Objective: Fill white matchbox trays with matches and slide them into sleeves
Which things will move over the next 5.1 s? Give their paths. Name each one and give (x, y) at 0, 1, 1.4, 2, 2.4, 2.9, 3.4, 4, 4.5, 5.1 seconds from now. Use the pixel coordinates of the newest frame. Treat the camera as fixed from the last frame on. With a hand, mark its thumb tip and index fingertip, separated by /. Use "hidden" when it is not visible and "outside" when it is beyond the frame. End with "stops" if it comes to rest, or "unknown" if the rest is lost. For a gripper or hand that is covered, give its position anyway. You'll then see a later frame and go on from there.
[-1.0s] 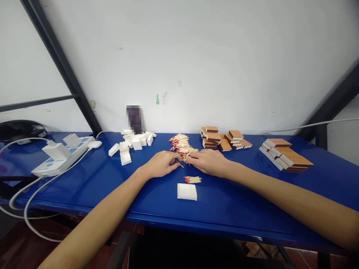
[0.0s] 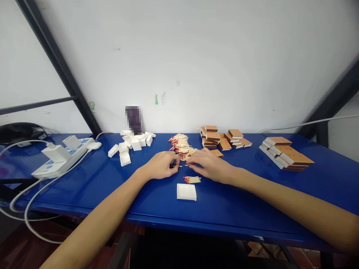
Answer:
few red-tipped matches: (186, 166) (192, 168) (191, 167) (189, 168) (188, 169) (189, 169) (189, 169) (188, 172) stops
left hand: (176, 167)/(176, 169) (174, 164)/(175, 165) (175, 163)/(175, 165) (164, 147)/(169, 147) (167, 154)/(164, 157) (168, 153)/(165, 154) (164, 156)/(166, 159) (172, 161)/(174, 162) stops
right hand: (190, 166)/(188, 168) (198, 170)/(199, 170) (197, 168)/(197, 170) (195, 169)/(192, 169) (194, 169)/(193, 171) (195, 169)/(195, 171) (195, 169)/(195, 172) (194, 173)/(195, 174) (194, 174)/(196, 176) (194, 174)/(193, 175)

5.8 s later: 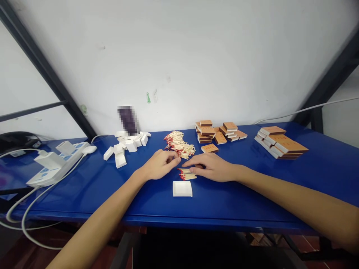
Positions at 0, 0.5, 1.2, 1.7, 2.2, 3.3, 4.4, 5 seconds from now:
white matchbox tray: (182, 188) (183, 189) (184, 195) stops
left hand: (182, 159)/(177, 167) (183, 190)/(167, 172) (182, 184)/(167, 169) (181, 173)/(172, 169) (182, 174)/(171, 170) (177, 172)/(170, 170) (183, 178)/(172, 170) (181, 173)/(172, 171)
right hand: (190, 169)/(182, 168) (190, 171)/(185, 170) (191, 181)/(187, 170) (189, 176)/(187, 169) stops

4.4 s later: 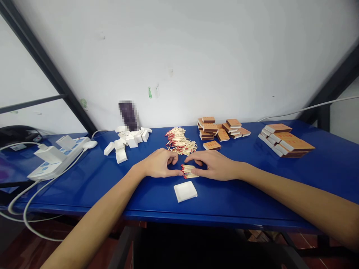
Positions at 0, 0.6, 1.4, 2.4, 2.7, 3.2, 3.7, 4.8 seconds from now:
left hand: (184, 175)/(173, 167) (183, 169)/(173, 167) (180, 169)/(172, 166) (181, 169)/(172, 167) (180, 168)/(172, 166) (180, 168)/(172, 167) (182, 167)/(172, 166) (167, 149)/(169, 147)

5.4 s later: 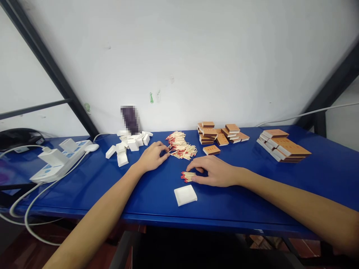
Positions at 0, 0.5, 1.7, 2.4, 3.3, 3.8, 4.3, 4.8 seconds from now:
left hand: (169, 154)/(169, 153) (166, 153)/(165, 154) (176, 152)/(179, 157) (174, 159)/(173, 162) (169, 155)/(175, 154) (170, 154)/(171, 156) (186, 163)/(185, 165) (178, 162)/(182, 163)
right hand: (190, 179)/(188, 174) (190, 175)/(188, 173) (195, 162)/(195, 160) (190, 167)/(189, 169) (190, 165)/(190, 168) (190, 166)/(190, 168) (191, 167)/(190, 169) (189, 167)/(186, 166)

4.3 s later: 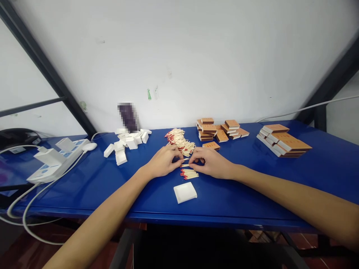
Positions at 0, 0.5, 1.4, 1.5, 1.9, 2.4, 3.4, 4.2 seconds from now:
left hand: (185, 160)/(184, 162) (178, 159)/(182, 160) (171, 153)/(176, 156) (171, 153)/(176, 156) (173, 157)/(177, 159) (184, 170)/(186, 164) (188, 177)/(186, 167) (184, 171)/(184, 170)
right hand: (190, 164)/(190, 167) (189, 165)/(186, 163) (190, 177)/(186, 167) (190, 179)/(186, 168) (189, 176)/(186, 172) (189, 172)/(186, 170) (187, 171)/(184, 169) (188, 169)/(185, 169)

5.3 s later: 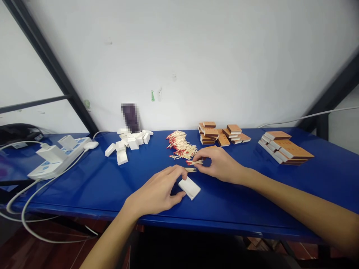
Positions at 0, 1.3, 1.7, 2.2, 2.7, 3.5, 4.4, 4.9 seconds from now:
bundle of red-tipped matches: (194, 162) (191, 183) (191, 184) (190, 186) (191, 187) (190, 183) stops
left hand: (183, 194)/(186, 183) (185, 192)/(191, 178) (185, 192)/(187, 185) (185, 193)/(183, 183) (183, 193)/(182, 186) (183, 192)/(182, 187) (181, 189)/(182, 178) (183, 190)/(183, 186)
right hand: (196, 164)/(194, 165) (191, 186)/(188, 186) (193, 188)/(189, 188) (192, 186)/(191, 189) (199, 184)/(203, 186) (194, 170)/(194, 172) (195, 169)/(190, 170) (198, 171)/(191, 171)

